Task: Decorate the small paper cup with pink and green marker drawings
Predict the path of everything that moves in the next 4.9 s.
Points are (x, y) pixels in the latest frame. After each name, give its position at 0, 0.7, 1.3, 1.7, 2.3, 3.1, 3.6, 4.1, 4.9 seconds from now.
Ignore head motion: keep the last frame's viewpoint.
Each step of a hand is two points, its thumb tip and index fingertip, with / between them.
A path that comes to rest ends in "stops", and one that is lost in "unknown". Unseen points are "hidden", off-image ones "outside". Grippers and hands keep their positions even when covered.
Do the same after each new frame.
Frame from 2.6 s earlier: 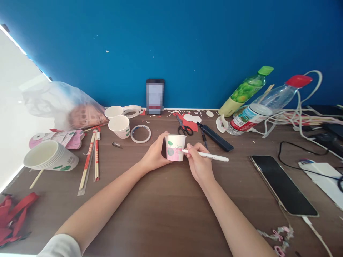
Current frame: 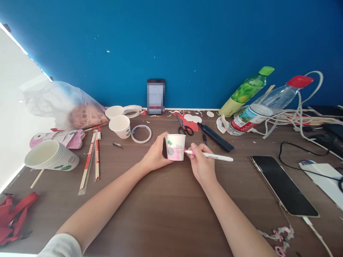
right hand: (191, 143)/(197, 157) (190, 144)/(194, 156) (188, 145)/(193, 156) (187, 146)/(193, 157) (185, 147)/(192, 158) (189, 143)/(194, 157) (188, 146)/(197, 155) (187, 145)/(195, 155) (185, 147)/(194, 157)

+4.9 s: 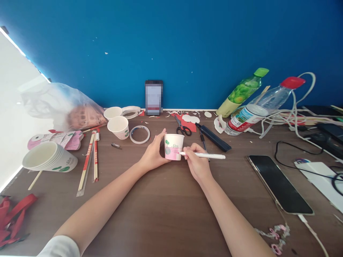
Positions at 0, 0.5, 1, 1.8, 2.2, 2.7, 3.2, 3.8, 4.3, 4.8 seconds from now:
right hand: (182, 148)/(192, 157) (182, 149)/(191, 157) (181, 150)/(192, 157) (182, 147)/(187, 158) (193, 140)/(186, 152) (185, 144)/(191, 154) (184, 145)/(190, 154) (182, 147)/(190, 156) (181, 149)/(190, 157) (185, 145)/(192, 158)

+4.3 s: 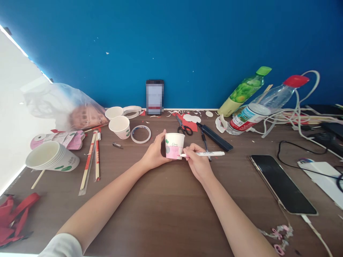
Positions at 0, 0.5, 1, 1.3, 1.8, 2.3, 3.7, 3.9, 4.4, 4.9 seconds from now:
right hand: (183, 149)/(191, 157) (186, 145)/(193, 158) (185, 149)/(188, 150) (184, 149)/(188, 150) (184, 150)/(189, 153) (184, 152)/(190, 156) (187, 151)/(194, 158) (190, 147)/(197, 155) (207, 137)/(193, 153) (204, 137)/(197, 157)

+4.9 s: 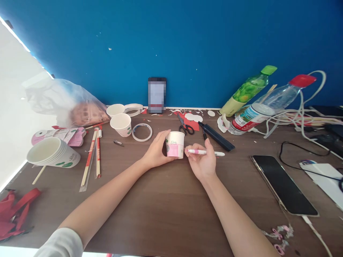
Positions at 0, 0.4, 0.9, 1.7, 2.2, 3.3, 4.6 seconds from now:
right hand: (206, 136)/(198, 156) (209, 139)/(196, 154) (205, 141)/(195, 158) (204, 140)/(196, 158) (204, 140)/(195, 156) (210, 138)/(193, 150) (188, 146)/(191, 147)

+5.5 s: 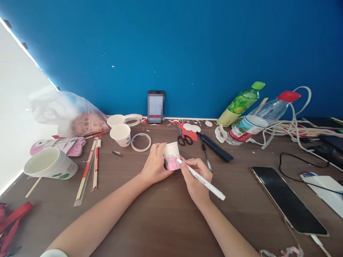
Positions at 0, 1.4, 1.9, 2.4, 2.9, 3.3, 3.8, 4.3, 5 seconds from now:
white marker with pink band: (201, 179) (208, 173) (209, 172) (207, 166) stops
left hand: (173, 164)/(168, 143) (174, 166)/(171, 141) (173, 167)/(172, 142) stops
right hand: (181, 162)/(184, 167) (190, 158)/(190, 163) (190, 158)/(190, 162) (188, 154)/(190, 164) (189, 154)/(193, 167) (188, 154)/(192, 166) (187, 154)/(191, 167) (187, 155)/(192, 168) (186, 157)/(193, 169)

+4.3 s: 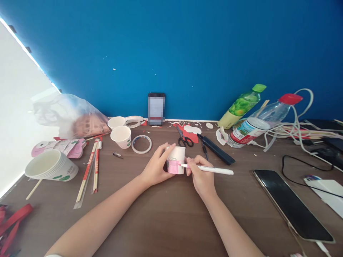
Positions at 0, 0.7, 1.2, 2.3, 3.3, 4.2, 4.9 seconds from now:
right hand: (188, 158)/(193, 170) (186, 160)/(194, 172) (182, 163)/(192, 176) (189, 156)/(193, 169) (187, 158)/(195, 171) (191, 154)/(196, 169) (188, 154)/(195, 169)

